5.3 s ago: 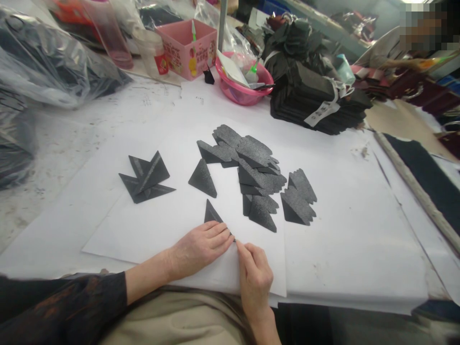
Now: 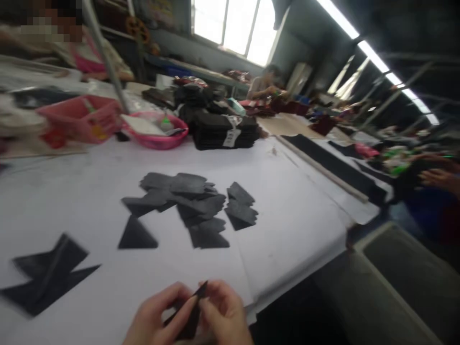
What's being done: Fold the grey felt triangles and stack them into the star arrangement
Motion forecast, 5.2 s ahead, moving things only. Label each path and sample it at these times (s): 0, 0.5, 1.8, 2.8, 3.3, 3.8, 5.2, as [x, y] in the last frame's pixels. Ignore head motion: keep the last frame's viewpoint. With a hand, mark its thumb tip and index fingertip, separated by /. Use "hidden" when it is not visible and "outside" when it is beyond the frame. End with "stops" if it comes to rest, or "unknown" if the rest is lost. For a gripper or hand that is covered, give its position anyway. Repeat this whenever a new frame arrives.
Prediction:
dark grey felt triangle: [190, 312] [184, 325] [173, 311] [73, 261] stops
dark grey felt triangle: [137, 235] [137, 235] [137, 235] [137, 235] [143, 238] [185, 289] [178, 301]
left hand: [196, 304]/[189, 322] [184, 305]/[180, 324] [149, 302]/[150, 308] [19, 296]/[20, 291] [142, 268]/[145, 246] [199, 338]/[200, 322] [162, 287]/[169, 277]
right hand: [195, 302]/[193, 294] [189, 295]/[188, 294] [188, 291]/[193, 297] [205, 244]/[213, 234] [166, 262]/[168, 251] [188, 286]/[186, 280] [180, 286]/[178, 287]

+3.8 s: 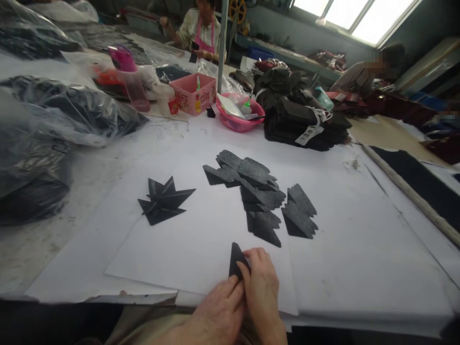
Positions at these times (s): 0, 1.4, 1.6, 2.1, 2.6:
left hand: [246, 310]/[248, 298] [228, 252]/[234, 247] stops
right hand: [242, 261]/[243, 257] [239, 259]/[236, 258] [239, 259]/[235, 257] [240, 259]/[233, 254] [240, 259]/[233, 253]

